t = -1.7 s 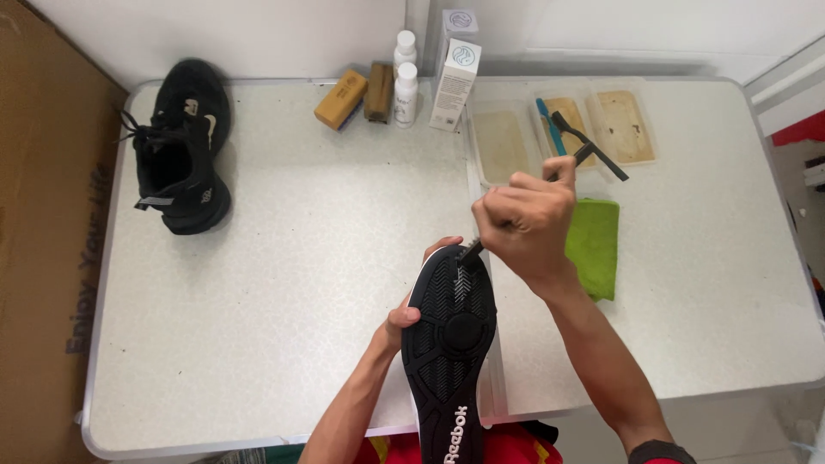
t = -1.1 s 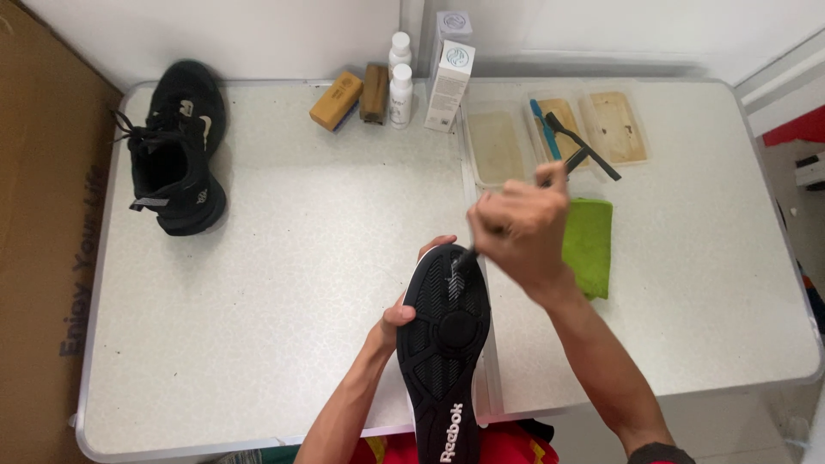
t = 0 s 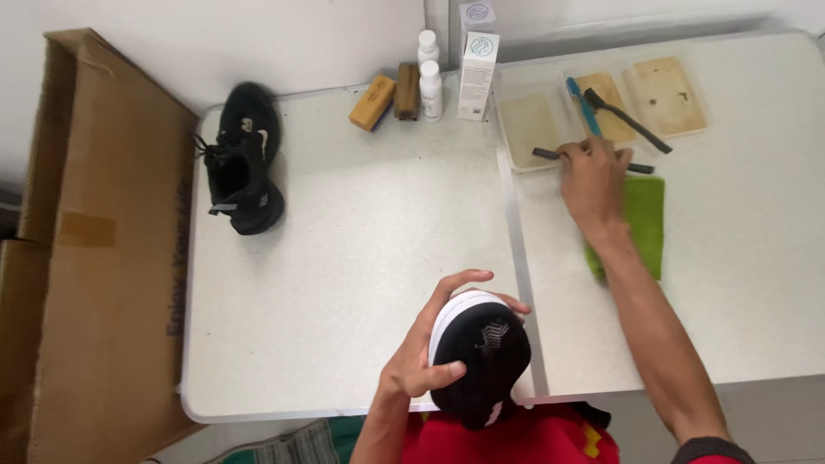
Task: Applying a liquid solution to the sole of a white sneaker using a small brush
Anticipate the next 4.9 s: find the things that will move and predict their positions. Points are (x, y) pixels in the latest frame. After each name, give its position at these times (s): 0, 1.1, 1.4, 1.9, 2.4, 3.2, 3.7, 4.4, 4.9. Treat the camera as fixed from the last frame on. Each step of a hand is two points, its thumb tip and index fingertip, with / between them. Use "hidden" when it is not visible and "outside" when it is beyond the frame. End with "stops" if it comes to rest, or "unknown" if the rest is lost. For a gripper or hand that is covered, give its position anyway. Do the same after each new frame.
white Reebok sneaker with black sole: (478, 358) (470, 328) (474, 333) (477, 334) (472, 332) (483, 335) (483, 338) stops
small black long-handled brush: (593, 160) (569, 291) (578, 287) (586, 289) (572, 296) (596, 284) (602, 289) (583, 290) (587, 285)
left hand: (465, 368)/(489, 277) (467, 293)/(477, 250) (447, 273)/(487, 251) (456, 275)/(492, 255) (454, 281)/(484, 253) (466, 290)/(495, 263) (472, 294)/(500, 266) (435, 276)/(485, 261) (451, 281)/(490, 262)
right hand: (565, 160)/(560, 151) (523, 272)/(517, 295) (530, 267)/(521, 295) (524, 272)/(541, 305) (514, 283)/(527, 308) (533, 274)/(553, 305) (545, 279)/(563, 309) (529, 284)/(553, 316) (529, 280)/(545, 309)

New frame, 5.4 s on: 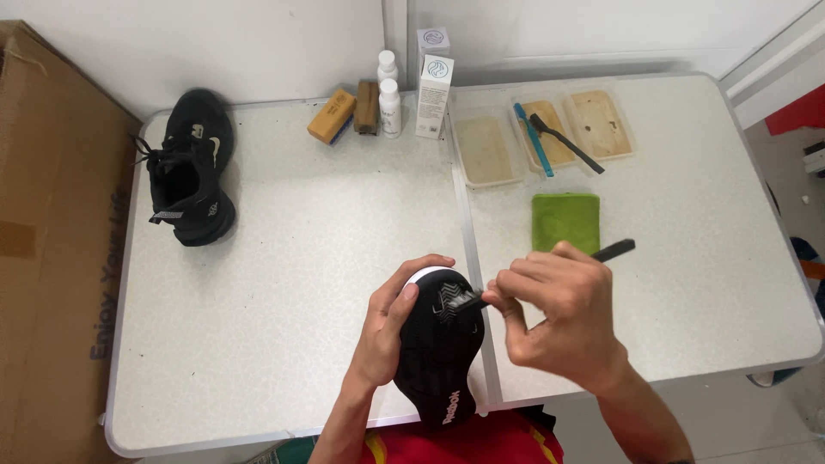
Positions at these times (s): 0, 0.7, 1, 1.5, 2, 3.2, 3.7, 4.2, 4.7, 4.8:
white Reebok sneaker with black sole: (438, 347) (439, 307) (451, 316) (455, 310) (431, 304) (410, 266) (446, 268) (395, 207) (399, 210) (403, 212)
small black long-handled brush: (540, 277) (542, 216) (555, 236) (568, 235) (532, 222) (517, 236) (482, 248) (484, 240) (482, 267) (481, 270)
left hand: (415, 284)/(452, 267) (430, 227)/(455, 207) (446, 250)/(465, 225) (454, 235)/(472, 222) (411, 214)/(437, 204) (324, 283)/(338, 255) (422, 291)/(404, 266) (402, 226)/(353, 202) (417, 245)/(374, 201) (419, 246)/(376, 198)
right hand: (487, 282)/(505, 306) (488, 222)/(500, 246) (496, 243)/(518, 274) (503, 241)/(519, 269) (480, 221)/(496, 242) (491, 244)/(513, 232) (446, 250)/(469, 202) (455, 238)/(452, 236) (448, 275)/(456, 281) (445, 280)/(460, 290)

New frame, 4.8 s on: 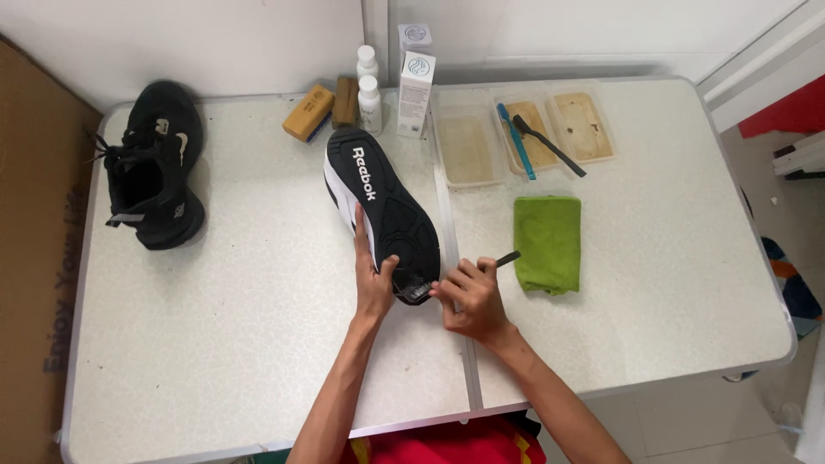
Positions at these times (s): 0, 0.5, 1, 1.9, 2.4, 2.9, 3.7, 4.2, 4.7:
small black long-handled brush: (464, 276) (468, 276) (474, 277) (490, 243) (515, 159) (485, 249) (466, 264) stops
right hand: (428, 287)/(442, 297) (432, 281)/(441, 294) (440, 281)/(446, 293) (477, 241)/(472, 247) (485, 159)/(487, 163) (446, 256)/(453, 257) (426, 269)/(441, 284) (425, 263)/(442, 287) (433, 255)/(446, 280)

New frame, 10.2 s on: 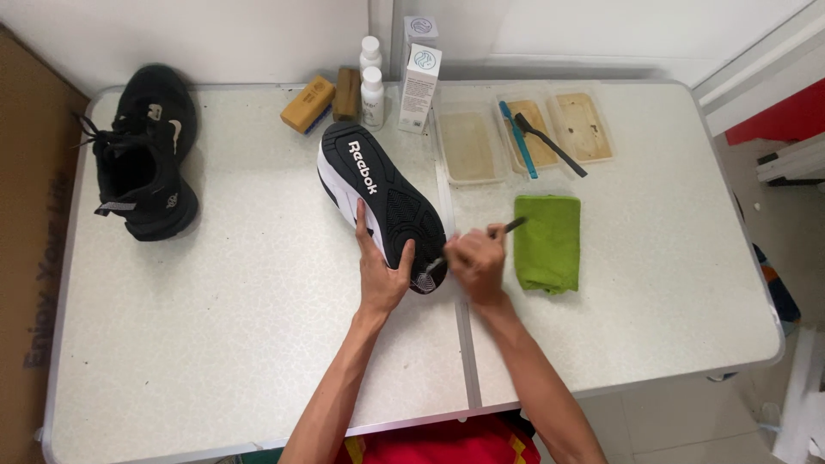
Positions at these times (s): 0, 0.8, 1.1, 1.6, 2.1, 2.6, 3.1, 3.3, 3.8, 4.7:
small black long-handled brush: (476, 245) (485, 248) (486, 249) (493, 252) (486, 252) (480, 253) (473, 252) (483, 248) (474, 262) (484, 255)
right hand: (455, 234)/(456, 262) (465, 231)/(468, 262) (469, 232)/(470, 262) (471, 240)/(472, 269) (464, 241)/(465, 268) (460, 241)/(463, 271) (449, 245)/(453, 272) (459, 234)/(464, 264) (451, 251)/(453, 281) (462, 242)/(465, 272)

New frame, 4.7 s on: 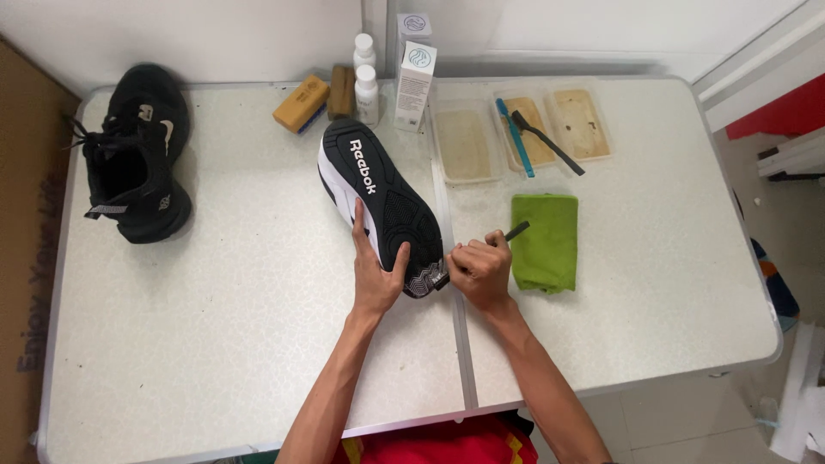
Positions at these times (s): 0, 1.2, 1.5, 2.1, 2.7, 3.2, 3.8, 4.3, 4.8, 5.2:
small black long-handled brush: (481, 255) (483, 252) (482, 253) (485, 244) (486, 244) (485, 248) (470, 265) (454, 263) (457, 261) (485, 252)
right hand: (458, 243)/(461, 272) (462, 238)/(460, 267) (462, 236)/(460, 265) (467, 228)/(466, 257) (468, 229)/(469, 258) (470, 234)/(473, 262) (445, 251)/(451, 282) (423, 252)/(430, 281) (433, 251)/(434, 278) (463, 235)/(461, 263)

